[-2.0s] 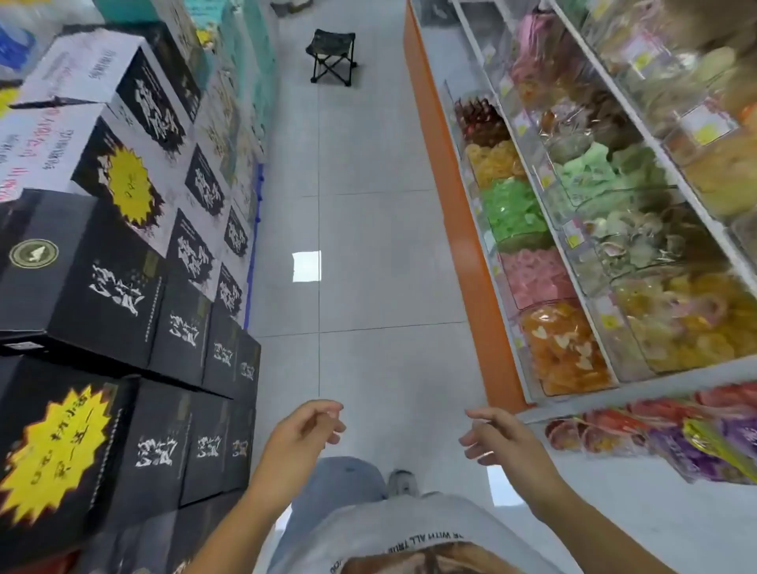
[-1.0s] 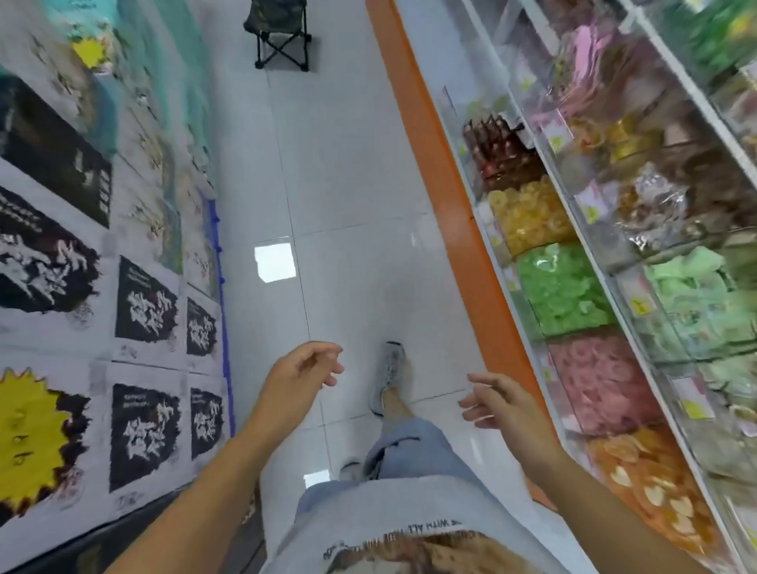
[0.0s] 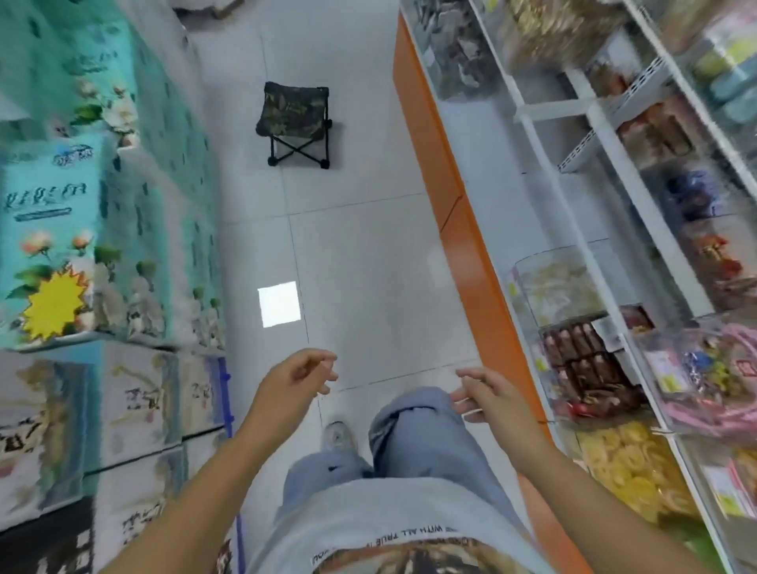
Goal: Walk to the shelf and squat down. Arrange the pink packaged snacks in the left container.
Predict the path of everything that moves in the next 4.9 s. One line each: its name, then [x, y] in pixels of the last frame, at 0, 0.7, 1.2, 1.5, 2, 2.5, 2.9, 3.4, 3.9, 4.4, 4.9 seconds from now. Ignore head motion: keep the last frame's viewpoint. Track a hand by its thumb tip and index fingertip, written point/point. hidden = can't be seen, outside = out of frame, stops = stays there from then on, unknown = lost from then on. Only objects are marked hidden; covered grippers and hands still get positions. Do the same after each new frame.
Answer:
left hand: [326, 363]/[337, 360] [343, 110]/[352, 109] outside outside outside outside outside outside outside outside outside
right hand: [465, 380]/[455, 374] [436, 91]/[429, 92] outside outside outside outside outside [429, 13]/[438, 15] outside outside [433, 18]/[452, 7]

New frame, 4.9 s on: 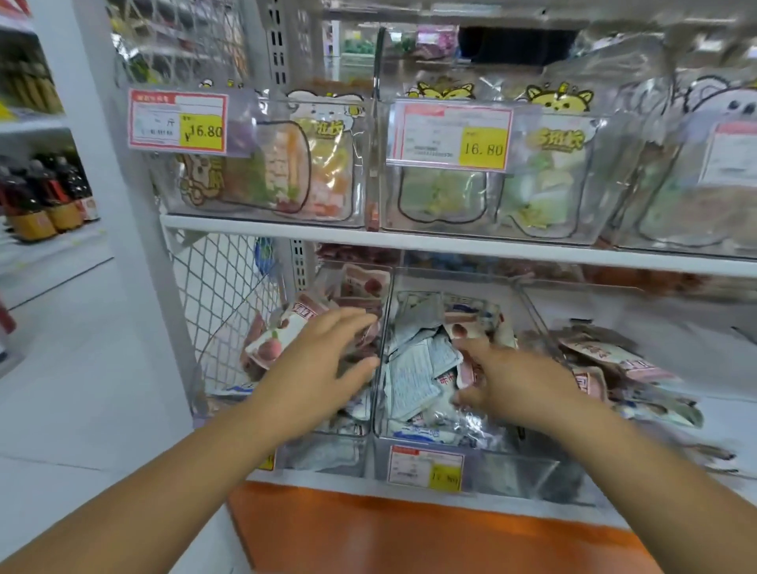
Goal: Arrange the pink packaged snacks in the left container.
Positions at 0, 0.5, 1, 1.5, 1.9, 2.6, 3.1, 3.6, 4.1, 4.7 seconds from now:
pink and white snack packet: [466, 349] [428, 330] [324, 324] [289, 333] [289, 333] hidden hidden hidden hidden hidden
pink and white snack packet: hidden hidden [459, 328] [470, 324] [421, 346] [285, 342] stops
pink and white snack packet: hidden hidden [451, 396] [451, 396] [448, 396] [442, 396] [442, 330] [321, 298] [351, 316] [310, 306]
pink and white snack packet: hidden hidden hidden hidden hidden hidden [451, 404] [450, 401] [463, 369] [408, 332]
left hand: [376, 357]/[378, 309] [442, 357]/[434, 306] [328, 340]/[311, 284] [393, 342]/[397, 293] [410, 358]/[416, 315] [400, 362]/[407, 341] [412, 353]/[407, 301] [324, 295]/[302, 281] [345, 307]/[350, 285] [408, 326]/[408, 284]
right hand: [451, 390]/[451, 333] [451, 311]/[435, 290] [455, 378]/[457, 306] [480, 312]/[486, 319] [457, 327]/[442, 316] [443, 397]/[434, 371] [462, 337]/[460, 321] [457, 388]/[461, 390] [476, 350]/[480, 360] [456, 318]/[449, 299]

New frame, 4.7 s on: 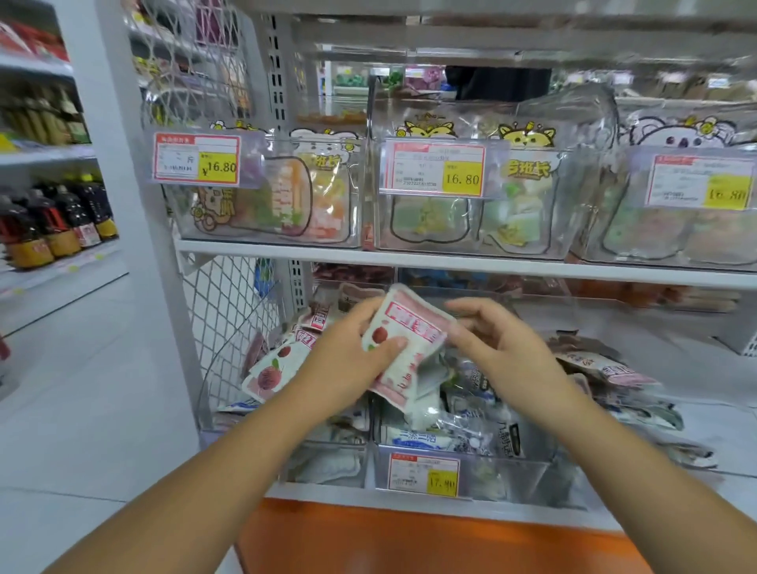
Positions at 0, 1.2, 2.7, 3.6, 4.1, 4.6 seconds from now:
pink and white snack packet: [405, 343] [341, 335] hidden hidden hidden hidden
pink and white snack packet: hidden [488, 368] [300, 359] [282, 343] [282, 343] hidden
clear purple-patterned snack packet: [473, 424] [473, 424] hidden [465, 369] [622, 400] hidden
left hand: [404, 338]/[403, 299] [413, 370]/[415, 341] [314, 376]/[303, 299] [456, 364]/[460, 335] [454, 345]/[462, 316] [349, 376]/[370, 334]
right hand: [448, 330]/[441, 312] [489, 358]/[479, 347] [343, 410]/[312, 356] [488, 369]/[489, 317] [613, 387]/[620, 356] [417, 355]/[400, 343]

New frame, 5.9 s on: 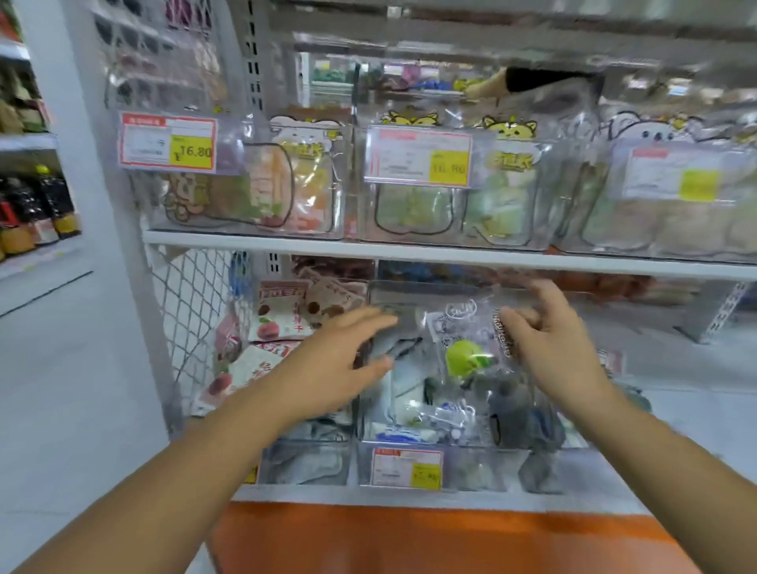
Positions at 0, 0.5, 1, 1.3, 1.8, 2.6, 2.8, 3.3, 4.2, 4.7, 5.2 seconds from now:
blue and white snack packet: [318, 400] [318, 400] [318, 400] [318, 401] [368, 314] [391, 384] [391, 384] hidden hidden hidden hidden
blue and white snack packet: hidden hidden hidden hidden [309, 398] [305, 400] [303, 405] [299, 403] [372, 397] [408, 394] [408, 394]
blue and white snack packet: hidden hidden hidden hidden hidden hidden hidden hidden hidden [302, 388] [353, 356]
blue and white snack packet: hidden hidden hidden hidden hidden hidden hidden hidden hidden [311, 349] [426, 316]
left hand: [394, 357]/[401, 310] [405, 372]/[411, 330] [301, 414]/[303, 341] [280, 390]/[300, 332] [290, 410]/[300, 369] [274, 433]/[290, 404] [266, 442]/[288, 403] [280, 425]/[288, 408] [277, 404]/[300, 371] [289, 383]/[297, 342] [354, 364]/[352, 330]
right hand: [503, 305]/[505, 292] [592, 348]/[592, 326] [330, 365]/[313, 363] [324, 443]/[336, 400] [399, 302]/[385, 291] [275, 441]/[300, 433] [280, 440]/[302, 448] [293, 381]/[310, 386] [316, 447]/[318, 399] [297, 364]/[301, 356] [427, 304]/[433, 310]

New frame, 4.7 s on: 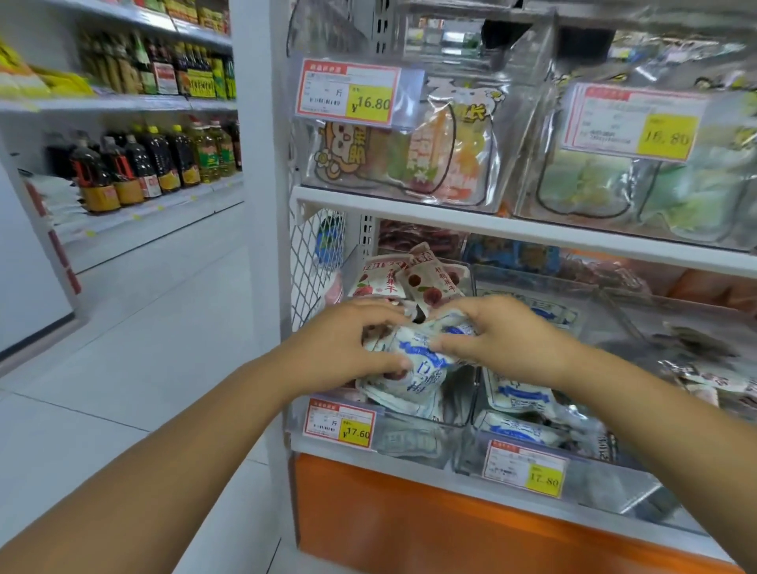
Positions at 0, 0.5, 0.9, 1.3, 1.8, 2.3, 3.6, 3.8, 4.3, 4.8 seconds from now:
blue and white snack packet: [408, 365] [468, 341] [526, 331] [515, 386] stops
blue and white snack packet: [450, 328] [587, 311] [611, 392] hidden hidden hidden hidden hidden hidden hidden
blue and white snack packet: hidden hidden hidden [422, 399] [442, 370] [464, 339] hidden hidden hidden hidden
clear purple-patterned snack packet: hidden hidden hidden hidden hidden hidden [382, 290] [396, 293] [396, 287] [502, 316]
left hand: [411, 359]/[416, 319] [483, 351]/[479, 315] [545, 339]/[549, 310] [396, 386]/[402, 347] [381, 381]/[395, 346] [382, 376]/[396, 325] [404, 359]/[395, 309] [394, 314]/[387, 267] [409, 319]/[395, 245] [512, 350]/[501, 291]
right hand: [424, 341]/[425, 334] [577, 298]/[579, 305] [555, 333]/[555, 291] [486, 352]/[467, 342] [416, 454]/[374, 384] [466, 347]/[453, 312] [386, 290]/[383, 290] [404, 300]/[393, 291] [403, 288]/[413, 285] [521, 338]/[520, 279]

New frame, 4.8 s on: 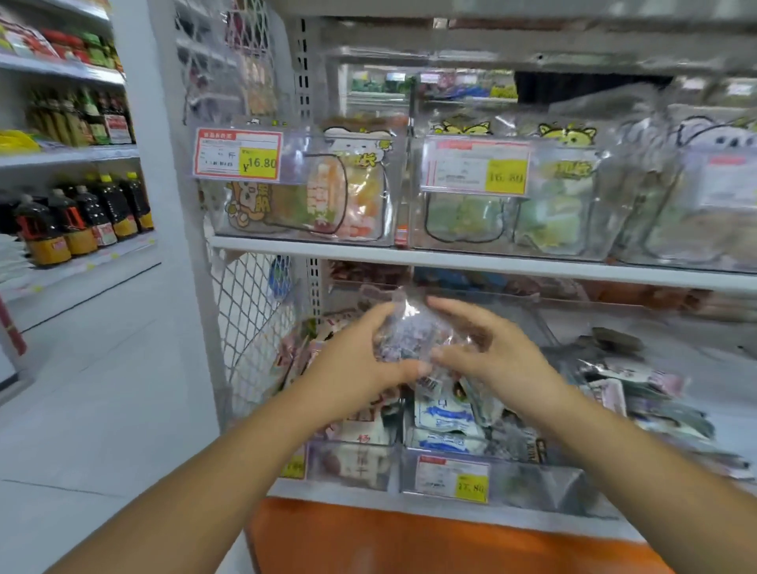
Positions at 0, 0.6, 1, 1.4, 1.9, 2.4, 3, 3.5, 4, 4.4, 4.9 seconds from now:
blue and white snack packet: hidden hidden hidden hidden [339, 341] [370, 302] hidden hidden hidden [490, 348] [490, 348]
clear packet with green fruit print: hidden hidden hidden hidden hidden hidden [300, 326] [302, 328] [399, 326] [614, 355] hidden
left hand: [424, 367]/[412, 313] [441, 373]/[439, 336] [326, 362]/[327, 334] [331, 373]/[333, 351] [336, 373]/[338, 340] [343, 362]/[335, 321] [339, 377]/[343, 345] [329, 382]/[336, 346] [401, 342]/[375, 285] [565, 398]/[545, 315] [429, 360]/[435, 319]
right hand: [430, 354]/[425, 301] [594, 340]/[600, 326] [334, 326]/[324, 312] [361, 327]/[344, 320] [338, 342]/[321, 327] [395, 271]/[390, 276] [333, 324]/[322, 323] [312, 335]/[311, 322] [415, 324]/[425, 301] [616, 373]/[613, 332] [602, 357]/[587, 326]

